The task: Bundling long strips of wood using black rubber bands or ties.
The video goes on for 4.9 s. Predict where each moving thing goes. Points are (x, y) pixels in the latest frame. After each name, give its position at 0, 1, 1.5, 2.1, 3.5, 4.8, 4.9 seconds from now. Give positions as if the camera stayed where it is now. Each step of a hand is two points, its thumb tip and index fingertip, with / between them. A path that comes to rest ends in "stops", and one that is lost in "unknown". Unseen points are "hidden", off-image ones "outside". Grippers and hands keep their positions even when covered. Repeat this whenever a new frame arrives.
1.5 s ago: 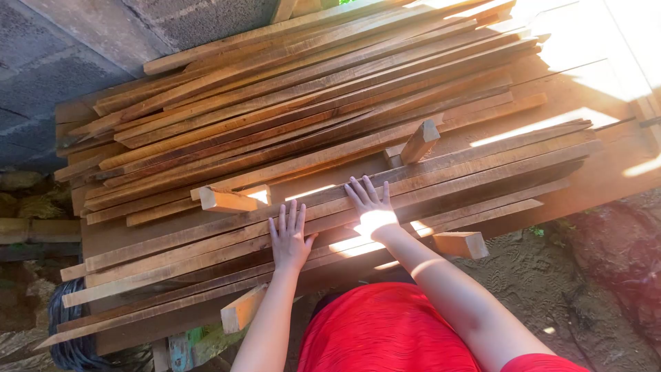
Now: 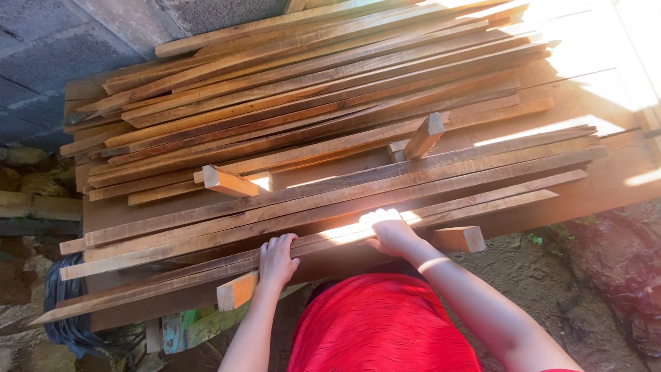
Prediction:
bundle of long wooden strips: (336, 203) (336, 203) (336, 203) (336, 203) (344, 207) (372, 201) (363, 205)
long wooden strip with pointed end: (315, 244) (326, 232) (328, 230) (327, 228) (345, 225) (378, 220) (368, 224)
left hand: (298, 260)/(294, 238) (312, 250)/(308, 223) (307, 245)/(309, 227) (306, 242)/(305, 224) (312, 243)/(289, 197) (366, 218)/(368, 186) (369, 216)/(363, 184)
right hand: (367, 243)/(370, 227) (376, 231)/(376, 224) (381, 226)/(373, 212) (378, 222)/(374, 211) (368, 229)/(358, 180) (463, 188)/(471, 163) (471, 203)/(485, 173)

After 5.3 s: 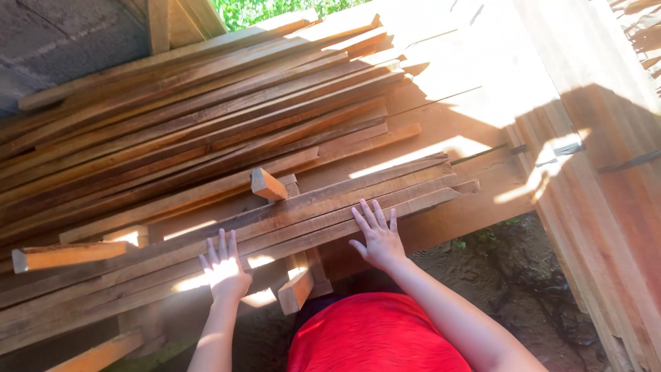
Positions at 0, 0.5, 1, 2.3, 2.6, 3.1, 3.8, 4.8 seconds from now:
bundle of long wooden strips: (222, 260) (223, 260) (246, 248) (262, 249) (259, 250) (259, 244) (260, 255) (244, 242)
long wooden strip with pointed end: (227, 280) (228, 279) (254, 269) (270, 271) (268, 271) (267, 264) (269, 273) (248, 262)
left hand: (251, 267)/(231, 230) (277, 248)/(252, 225) (395, 228)/(391, 194) (400, 230)/(399, 215) (407, 228)/(406, 211) (415, 222)/(408, 188) (415, 226)/(397, 185) (236, 279)/(205, 244)
right hand: (352, 243)/(356, 207) (385, 220)/(393, 196) (474, 154)/(451, 163) (457, 156)/(422, 172) (447, 157)/(423, 172) (449, 155)/(437, 172) (455, 141)/(433, 149) (307, 239)/(317, 194)

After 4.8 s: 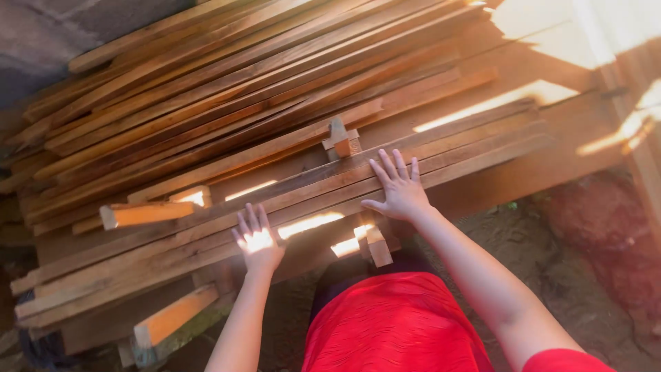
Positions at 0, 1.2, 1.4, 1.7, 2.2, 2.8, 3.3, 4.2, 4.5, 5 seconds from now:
bundle of long wooden strips: (297, 207) (281, 211) (282, 214) (280, 215) (265, 217) (236, 231) (249, 226) (275, 225) (275, 225) (275, 214)
long wooden strip with pointed end: (302, 227) (285, 231) (287, 234) (284, 233) (268, 236) (239, 251) (251, 244) (278, 244) (278, 244) (278, 236)
left hand: (286, 244)/(258, 207) (276, 242)/(262, 203) (274, 246)/(264, 205) (273, 242)/(264, 203) (265, 239)/(250, 217) (136, 288)/(159, 288) (145, 266)/(175, 249) (153, 279)/(184, 268) (224, 319)/(228, 314) (292, 234)/(276, 191)
right hand: (365, 205)/(376, 159) (291, 240)/(282, 190) (293, 240)/(274, 193) (291, 238)/(271, 196) (275, 237)/(265, 196) (144, 259)/(146, 226) (127, 241)/(171, 227) (149, 253)/(147, 239) (298, 249)/(300, 249) (337, 200)/(331, 203)

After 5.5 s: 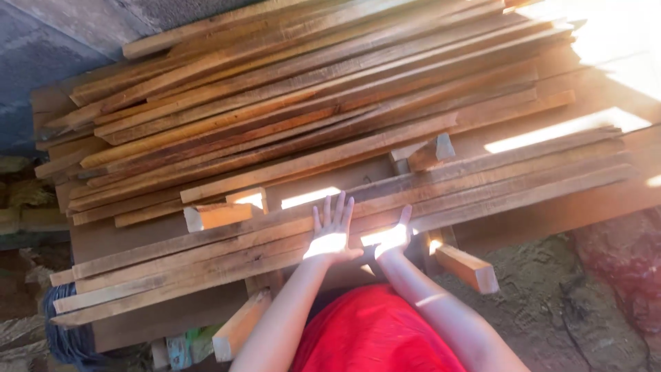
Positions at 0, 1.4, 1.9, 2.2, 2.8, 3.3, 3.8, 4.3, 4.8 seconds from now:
bundle of long wooden strips: (346, 219) (358, 219) (350, 215) (337, 219) (314, 237) (309, 240) (324, 230) (324, 236) (310, 248)
long wooden strip with pointed end: (351, 243) (362, 241) (355, 236) (342, 242) (316, 258) (312, 260) (329, 254) (329, 258) (313, 273)
left hand: (360, 255)/(349, 200) (393, 180)/(376, 184) (384, 198)/(375, 177) (320, 258)/(336, 275) (267, 252)/(285, 251) (268, 256)/(291, 253) (280, 257)/(300, 249) (295, 253)/(315, 256) (262, 328)/(268, 320)
right hand: (407, 208)/(394, 208) (429, 212)/(409, 216) (425, 211)/(410, 216) (351, 255)/(347, 263) (288, 222)/(315, 209) (286, 223)/(310, 214) (299, 220)/(318, 210) (310, 220)/(330, 202) (225, 273)/(219, 259)

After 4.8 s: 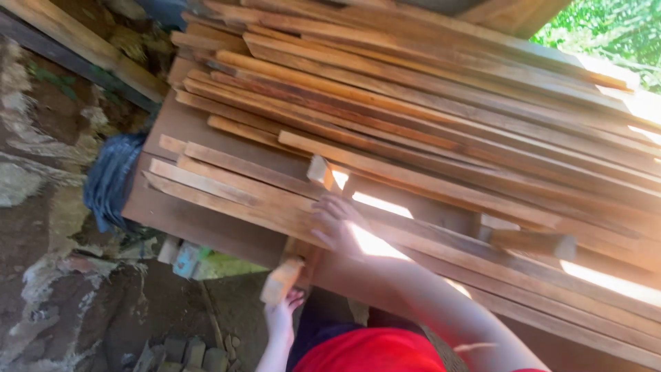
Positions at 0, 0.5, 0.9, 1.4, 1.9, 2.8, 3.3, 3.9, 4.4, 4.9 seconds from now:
bundle of long wooden strips: (398, 256) (369, 245) (365, 237) (338, 227) (335, 223) (393, 251) (433, 259) (410, 255) stops
long wooden strip with pointed end: (390, 279) (360, 263) (356, 255) (329, 242) (327, 240) (387, 270) (426, 279) (403, 277) (406, 275) (406, 281)
left hand: (285, 290)/(290, 285) (241, 207)/(256, 213) (236, 206)/(252, 205) (225, 199)/(233, 208) (210, 194)/(223, 196) (297, 222)/(296, 203) (394, 258)/(390, 204) (415, 254)/(409, 215) (421, 254)/(412, 211) (426, 251)/(410, 214)
right hand: (313, 232)/(314, 216) (252, 184)/(283, 179) (247, 182)/(280, 179) (216, 163)/(233, 171) (204, 159)/(229, 165) (367, 238)/(378, 225) (401, 226)/(420, 223) (406, 220)/(412, 228) (411, 222)/(410, 226) (411, 219)/(417, 233)

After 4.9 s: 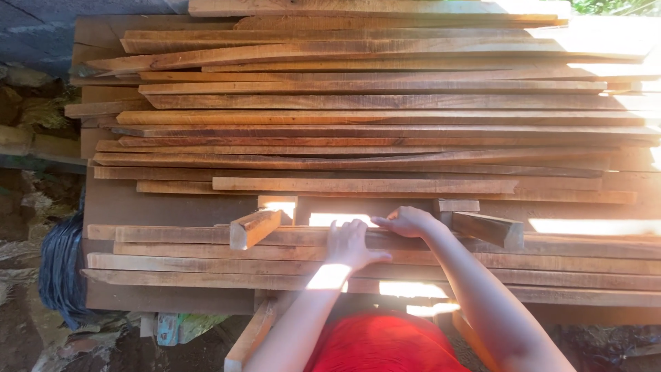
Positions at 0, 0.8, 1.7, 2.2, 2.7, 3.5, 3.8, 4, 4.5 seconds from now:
bundle of long wooden strips: (384, 262) (389, 267) (385, 268) (381, 267) (382, 267) (381, 256) (383, 258) (385, 260) (386, 243)
long wooden strip with pointed end: (384, 287) (388, 290) (385, 291) (381, 291) (382, 292) (382, 278) (380, 276) (382, 277) (383, 261)
left hand: (391, 259)/(367, 222) (380, 260)/(361, 235) (379, 261)/(366, 235) (378, 260)/(364, 236) (382, 259)/(360, 239) (324, 295)/(325, 297) (298, 261)/(312, 258) (294, 256)/(310, 250) (312, 267)/(327, 264)
right hand: (372, 222)/(387, 229) (373, 236)/(389, 243) (390, 235)/(397, 235) (378, 236)/(385, 233) (357, 226)/(366, 235) (406, 271)/(396, 287) (421, 270)/(400, 267) (421, 264)/(403, 260) (424, 249)/(409, 258)

